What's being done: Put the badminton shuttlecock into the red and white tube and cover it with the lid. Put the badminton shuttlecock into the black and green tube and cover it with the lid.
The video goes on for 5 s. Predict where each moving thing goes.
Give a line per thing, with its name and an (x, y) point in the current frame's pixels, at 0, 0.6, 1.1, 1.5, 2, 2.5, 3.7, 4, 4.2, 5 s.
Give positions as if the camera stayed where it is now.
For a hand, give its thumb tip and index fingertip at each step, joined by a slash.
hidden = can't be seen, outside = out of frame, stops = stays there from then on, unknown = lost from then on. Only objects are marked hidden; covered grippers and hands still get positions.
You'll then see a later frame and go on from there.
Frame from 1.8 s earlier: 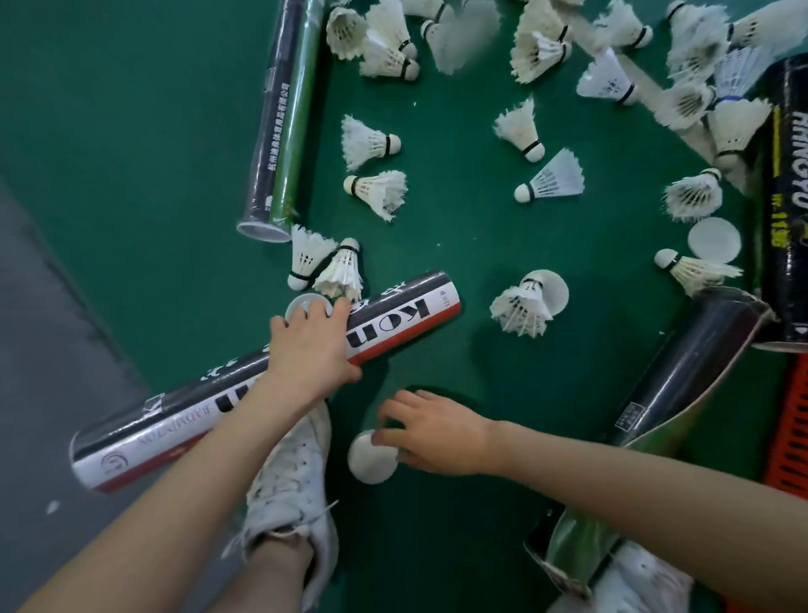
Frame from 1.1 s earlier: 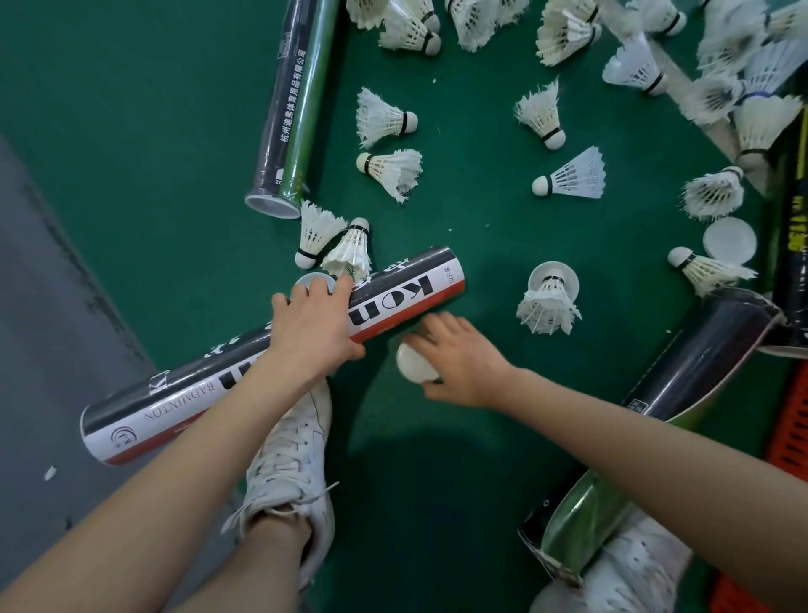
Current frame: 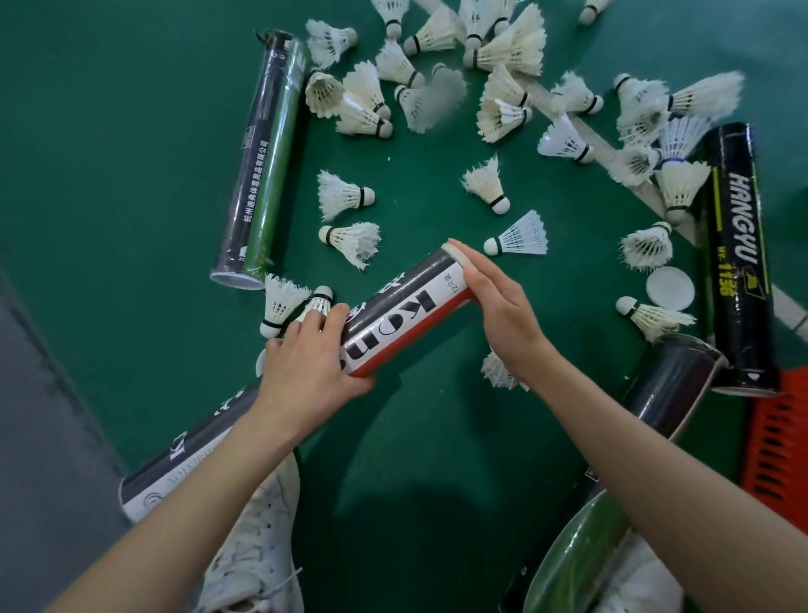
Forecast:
red and white shuttlecock tube: (300, 382) (293, 366) (306, 358) (333, 364) (404, 376) (409, 393) (426, 397) stops
white round tube lid: (461, 263) (460, 257) (474, 249) (487, 241) hidden hidden hidden hidden hidden hidden
black and green tube with torn wrapper: (619, 480) (619, 480) (619, 480) (619, 480) (619, 480) (619, 480) (618, 480) (619, 457) (631, 406) (365, 330)
left hand: (380, 371)/(348, 305) (373, 358)/(344, 285) (387, 350)/(357, 279) (425, 349)/(389, 287) (485, 333)/(422, 282) (444, 317)/(410, 291) (565, 384)/(556, 361) (634, 411)/(596, 370) (670, 387)/(628, 312) (453, 327)/(433, 261)
right hand: (463, 268)/(445, 244) (430, 276)/(443, 228) (448, 258)/(452, 222) (473, 240)/(465, 231) (497, 239)/(522, 221) (461, 292)/(462, 260) (631, 349)/(708, 327) (614, 314)/(665, 273) (653, 243)/(714, 196) (547, 273)/(551, 273)

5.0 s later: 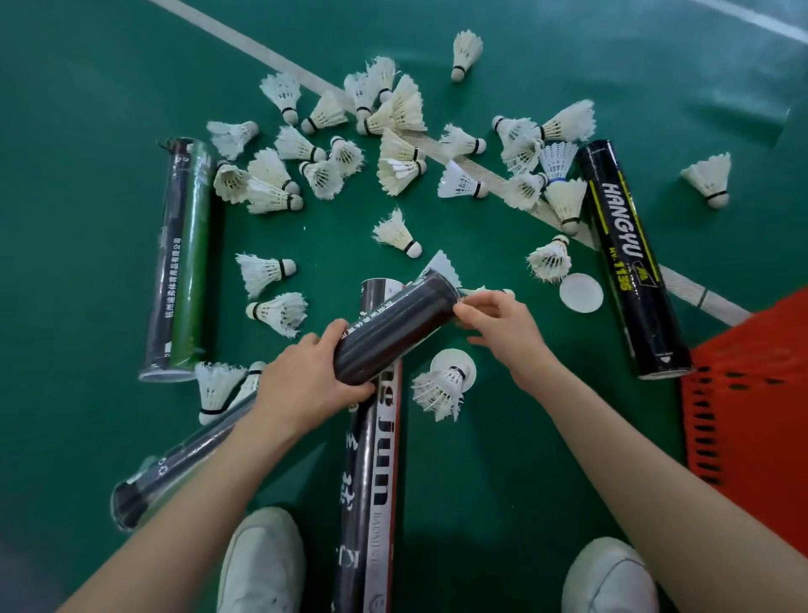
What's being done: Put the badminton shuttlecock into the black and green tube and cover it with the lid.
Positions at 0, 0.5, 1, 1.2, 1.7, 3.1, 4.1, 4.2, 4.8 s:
black and green tube with torn wrapper: (288, 402) (255, 429) (278, 428) (298, 413) (311, 397) (289, 394) (235, 390) (233, 392) (248, 406)
white feather shuttlecock: (441, 389) (441, 389) (458, 361) (489, 302) (445, 272) hidden hidden hidden hidden
bright white shuttlecock: (439, 269) (439, 269) (439, 269) (439, 269) hidden (427, 251) hidden hidden hidden
cream feather shuttlecock: (396, 234) (396, 234) (396, 234) (396, 234) (396, 234) (396, 234) (396, 247) (406, 248) (392, 256)
left hand: (376, 378)/(348, 319) (328, 418)/(304, 356) (341, 421)/(318, 354) (357, 409)/(333, 339) (370, 388)/(337, 320) (356, 373)/(317, 312) (306, 361)/(268, 315) (304, 363)/(266, 317) (325, 374)/(285, 315)
right hand: (454, 308)/(460, 306) (475, 417)/(419, 364) (446, 378)/(462, 333) (495, 288)/(507, 274) (454, 269)/(428, 263) (441, 252)/(433, 229) (414, 253)/(392, 230) (418, 252)/(413, 243) (399, 247)/(397, 259)

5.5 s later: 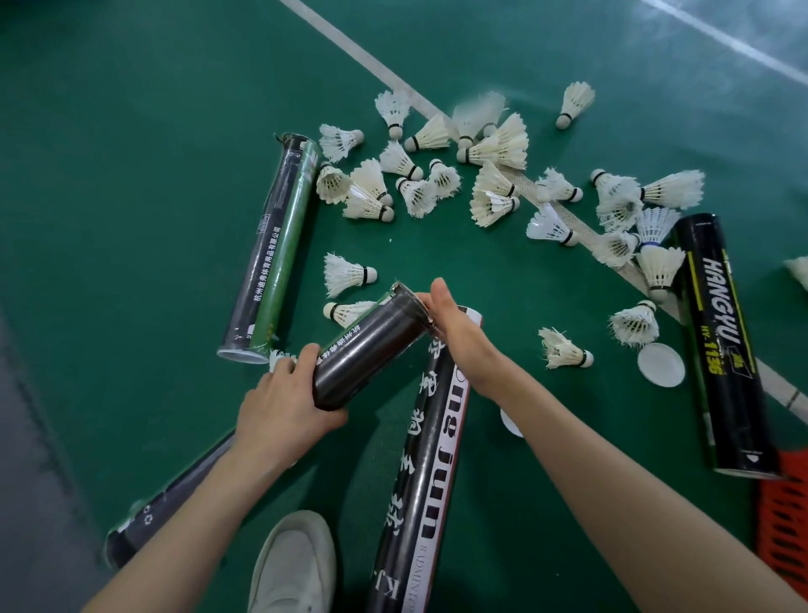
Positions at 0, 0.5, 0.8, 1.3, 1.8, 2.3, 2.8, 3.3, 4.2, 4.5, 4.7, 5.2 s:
black and green tube with torn wrapper: (275, 423) (238, 409) (244, 413) (280, 407) (323, 400) (397, 362) (444, 317) (491, 286) (476, 233) (439, 227) (421, 229) (391, 240)
white feather shuttlecock: (347, 313) (356, 320) (372, 316) (474, 288) (480, 298) hidden hidden hidden hidden hidden hidden hidden
cream feather shuttlecock: (660, 269) (660, 269) (660, 269) (660, 269) (660, 269) (660, 269) (660, 269) (653, 253) (646, 156) hidden hidden hidden
left hand: (347, 408)/(318, 351) (297, 389)/(248, 346) (300, 398)/(257, 357) (344, 410)/(323, 343) (381, 414)/(366, 337) (460, 375)/(446, 310) (520, 324)/(492, 278) (559, 288)/(532, 249) (541, 240)/(523, 196) (515, 234)/(499, 187) (495, 224)/(476, 187) (463, 235)/(448, 198)
right hand: (428, 275)/(387, 299) (362, 329)/(354, 306) (371, 306)/(373, 294) (479, 271)/(492, 246) (502, 286)/(493, 273) (596, 242)/(570, 243) (642, 266)/(642, 254) (660, 267)/(662, 239) (655, 149)/(644, 146) (612, 138)/(592, 143) (601, 135)/(585, 142) (564, 231)/(548, 203)

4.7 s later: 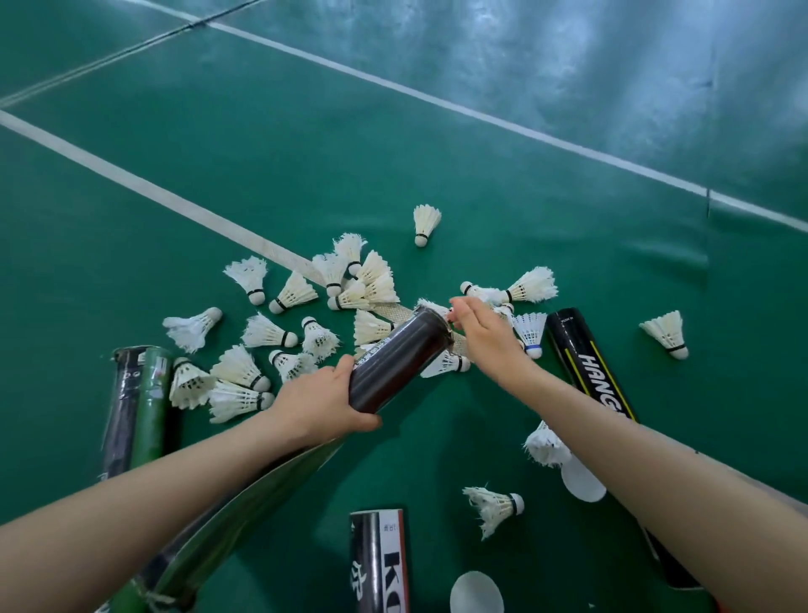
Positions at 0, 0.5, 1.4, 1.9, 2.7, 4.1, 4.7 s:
black and green tube with torn wrapper: (303, 449) (274, 462) (366, 440) (362, 440) (349, 478) (346, 461) (353, 463)
bright white shuttlecock: (444, 363) (411, 358) (516, 292) (502, 328) hidden hidden hidden
bluish white shuttlecock with blue band: (530, 332) (530, 332) (530, 332) (530, 332) (536, 324) (455, 328) hidden
left hand: (383, 416)/(353, 369) (355, 429)/(328, 382) (425, 406)/(385, 366) (428, 420)/(394, 362) (424, 441)/(383, 388) (410, 427)/(368, 378) (422, 428)/(380, 380)
right hand: (455, 301)/(444, 301) (455, 382)/(431, 352) (503, 282)/(504, 278) (486, 310)/(468, 312) (528, 343)/(519, 308) (462, 307)/(435, 302) (463, 319)/(444, 324)

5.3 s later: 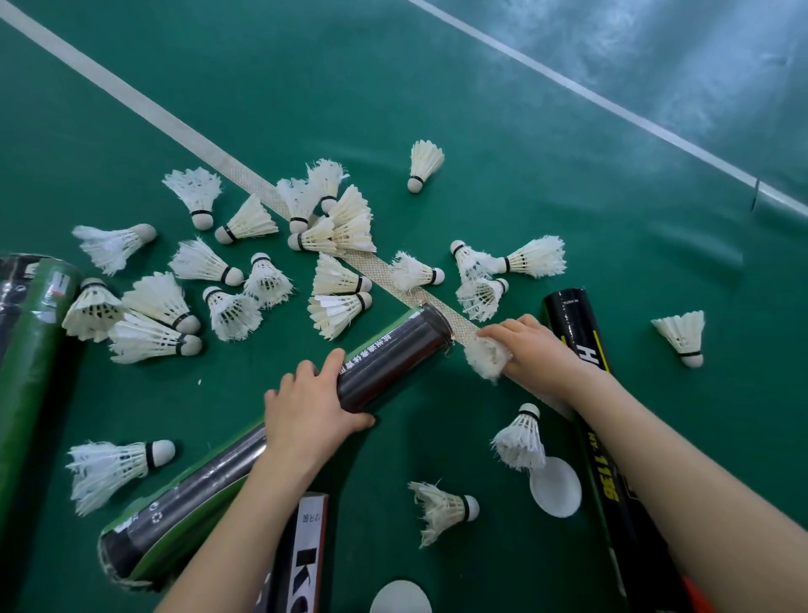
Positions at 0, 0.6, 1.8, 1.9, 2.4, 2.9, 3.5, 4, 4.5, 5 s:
black and green tube with torn wrapper: (280, 445) (271, 436) (283, 448) (282, 451) (277, 448) (287, 434) (304, 419) (287, 429) (286, 433) (296, 427)
white feather shuttlecock: (487, 355) (465, 279) hidden hidden hidden hidden hidden hidden hidden hidden
white feather shuttlecock: (481, 297) hidden (483, 299) (488, 296) (475, 275) (465, 284) hidden hidden hidden hidden
white feather shuttlecock: (472, 260) (472, 260) (472, 260) (472, 260) hidden hidden (473, 263) (473, 271) (451, 287) (468, 304)
left hand: (378, 410)/(338, 347) (365, 411)/(326, 333) (384, 409)/(338, 338) (384, 413)/(342, 342) (376, 411)/(332, 338) (381, 405)/(335, 328) (396, 392)/(354, 325) (379, 400)/(339, 330) (378, 409)/(337, 332) (394, 399)/(352, 329)
right hand: (505, 358)/(479, 328) (449, 292)/(455, 281) (485, 289)/(476, 279) (488, 313)/(486, 286) (477, 275)/(490, 282) (483, 251)/(445, 241) (479, 255)/(474, 244) (483, 255)/(488, 253) (470, 258)/(441, 251) (484, 266)/(438, 270)

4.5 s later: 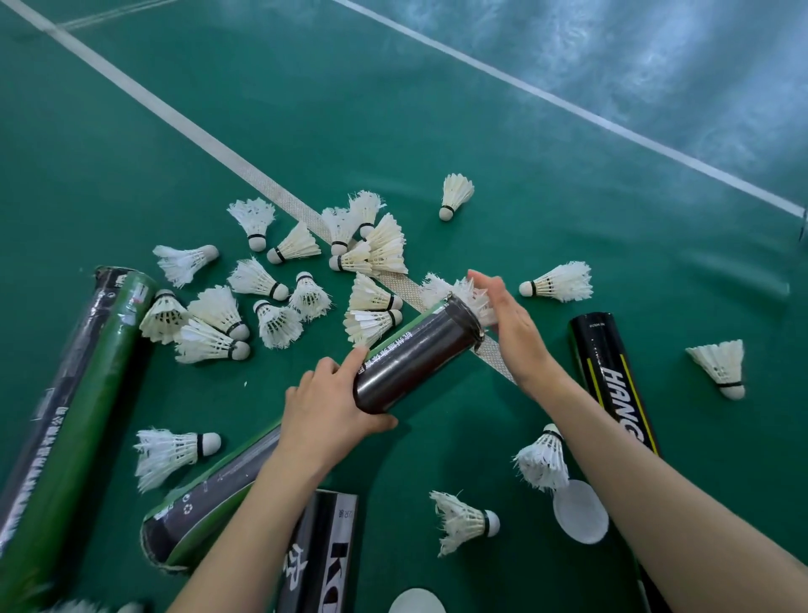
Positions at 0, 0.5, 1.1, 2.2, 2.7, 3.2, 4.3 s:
black and green tube with torn wrapper: (316, 430) (325, 427) (348, 423) (291, 434) (294, 417) (285, 431) (217, 470)
white feather shuttlecock: (471, 301) (487, 318) (502, 317) (510, 366) stops
white feather shuttlecock: (559, 283) (559, 283) (558, 278) (481, 263) (456, 274) (439, 291) hidden
left hand: (401, 413)/(367, 341) (416, 406)/(380, 339) (433, 403)/(397, 341) (386, 403)/(345, 336) (371, 403)/(333, 328) (368, 411)/(328, 337) (318, 412)/(256, 360)
right hand: (490, 275)/(464, 269) (504, 285)/(461, 287) (546, 282)/(560, 268) (493, 258)/(490, 248) (475, 263)/(472, 245) (460, 284)/(457, 246) (404, 337)/(376, 308)

